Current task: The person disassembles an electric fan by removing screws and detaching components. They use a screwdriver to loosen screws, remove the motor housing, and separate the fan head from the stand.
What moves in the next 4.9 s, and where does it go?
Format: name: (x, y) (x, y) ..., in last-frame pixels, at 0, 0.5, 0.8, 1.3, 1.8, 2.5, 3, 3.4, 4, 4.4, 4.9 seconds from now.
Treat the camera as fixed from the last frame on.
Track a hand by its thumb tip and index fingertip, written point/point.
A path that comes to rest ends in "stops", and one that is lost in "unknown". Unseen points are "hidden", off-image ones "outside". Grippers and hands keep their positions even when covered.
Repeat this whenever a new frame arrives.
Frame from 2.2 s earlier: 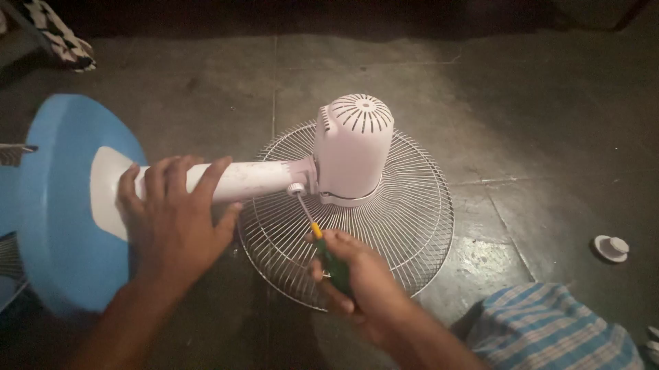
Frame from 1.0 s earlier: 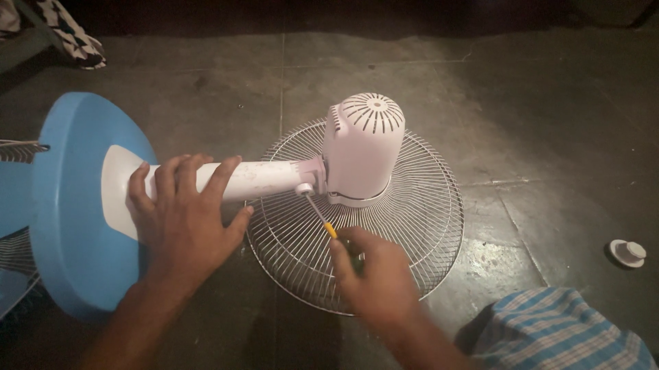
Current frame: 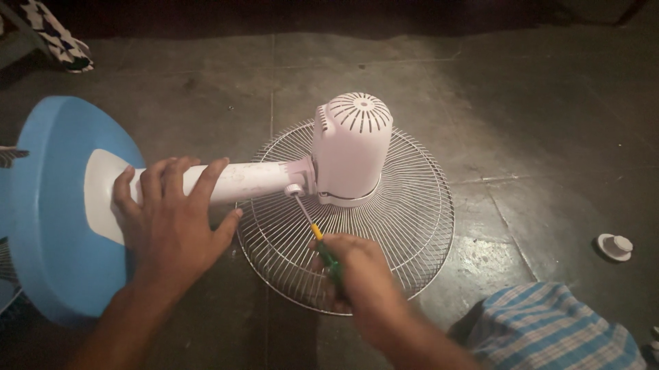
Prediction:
left hand: (236, 214)/(219, 163) (239, 217)/(219, 165) (240, 216)/(218, 160) (339, 219)/(315, 183) (346, 190)/(322, 157) (343, 219)/(323, 174) (277, 237)/(260, 171) (265, 237)/(226, 164) stops
right hand: (333, 242)/(316, 252) (322, 246)/(315, 253) (335, 247)/(308, 255) (332, 244)/(307, 253) (333, 238)/(313, 250) (332, 238)/(314, 253) (322, 233)/(300, 243) (313, 243)/(323, 230) (313, 245)/(324, 240) (327, 238)/(308, 252) (316, 250)/(329, 242)

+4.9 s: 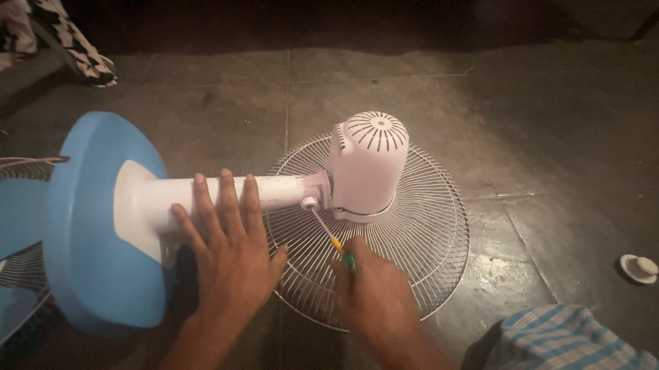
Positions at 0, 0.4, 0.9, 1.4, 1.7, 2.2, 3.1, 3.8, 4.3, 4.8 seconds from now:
green and yellow screwdriver: (345, 256) (337, 261) (338, 253) (335, 257) (342, 256) (334, 251) (337, 259) (340, 258) (335, 254) (333, 249)
right hand: (333, 264)/(346, 255) (346, 260)/(322, 268) (334, 268)/(339, 249) (345, 255)/(327, 272) (328, 263)/(340, 259) (338, 255)/(327, 266) (349, 248)/(323, 263) (336, 243)/(323, 258) (326, 259)/(336, 261) (329, 247)/(315, 268)

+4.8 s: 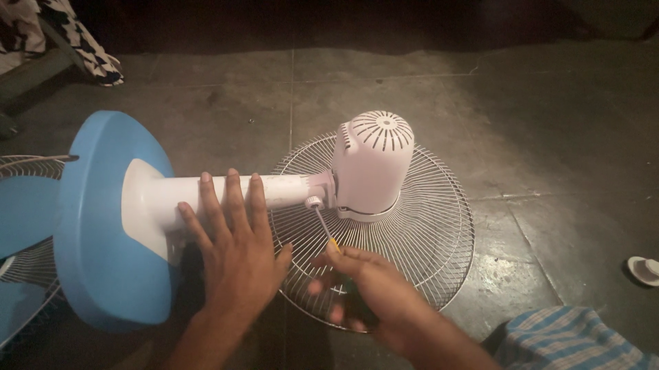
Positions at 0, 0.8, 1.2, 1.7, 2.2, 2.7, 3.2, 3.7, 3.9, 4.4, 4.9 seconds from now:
right hand: (333, 247)/(319, 268) (326, 262)/(340, 246) (347, 251)/(319, 263) (332, 265)/(335, 260) (345, 249)/(319, 262) (336, 261)/(338, 257) (326, 254)/(321, 266) (342, 252)/(327, 260) (336, 265)/(341, 249) (355, 252)/(329, 268) (332, 263)/(343, 258)

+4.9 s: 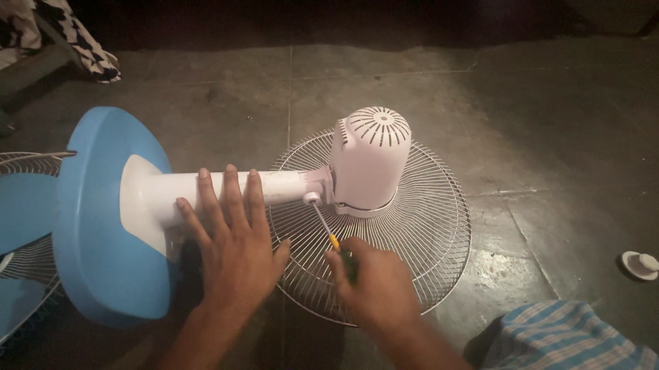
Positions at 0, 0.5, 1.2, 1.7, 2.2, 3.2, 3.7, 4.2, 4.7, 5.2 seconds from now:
left hand: (289, 244)/(249, 171) (291, 244)/(250, 170) (313, 262)/(301, 192) (310, 257)/(312, 192) (311, 257)/(307, 191) (281, 235)/(261, 172) (284, 239)/(260, 173) stops
right hand: (329, 258)/(340, 253) (334, 239)/(322, 257) (332, 246)/(339, 239) (341, 245)/(328, 261) (328, 250)/(330, 252) (338, 254)/(338, 252) (355, 248)/(326, 261) (343, 253)/(350, 241) (351, 244)/(329, 255) (336, 259)/(346, 239)

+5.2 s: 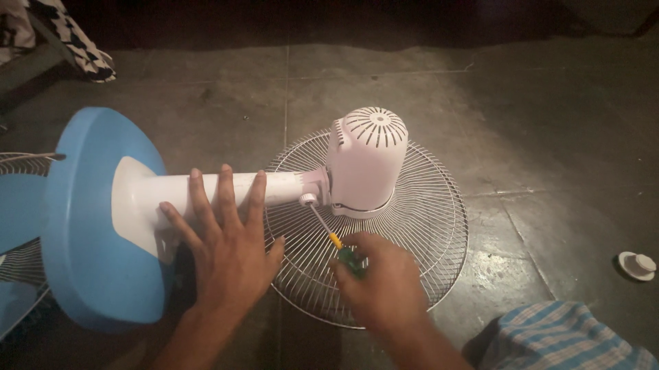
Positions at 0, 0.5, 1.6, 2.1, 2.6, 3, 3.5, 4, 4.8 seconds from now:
right hand: (335, 264)/(345, 243) (338, 241)/(319, 262) (332, 259)/(341, 232) (346, 250)/(318, 262) (330, 267)/(330, 237) (323, 257)/(315, 273) (351, 248)/(322, 263) (322, 258)/(330, 244) (341, 259)/(341, 252)

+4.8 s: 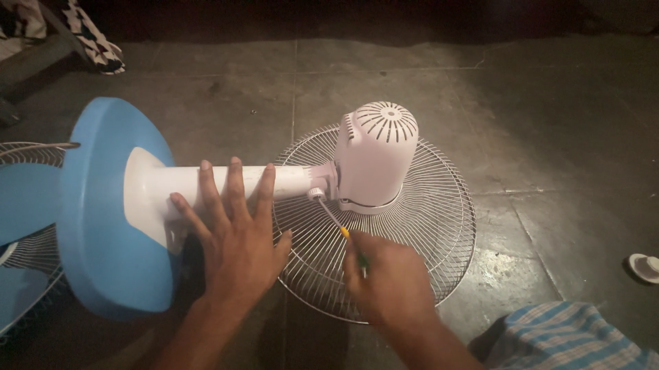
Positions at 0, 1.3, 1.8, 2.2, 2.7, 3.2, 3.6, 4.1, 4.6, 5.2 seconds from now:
right hand: (351, 253)/(350, 245) (346, 254)/(352, 236) (357, 239)/(330, 252) (344, 250)/(346, 245) (353, 243)/(330, 252) (346, 247)/(340, 243) (331, 264)/(339, 236) (328, 244)/(329, 251) (339, 242)/(332, 246) (332, 258)/(342, 230)

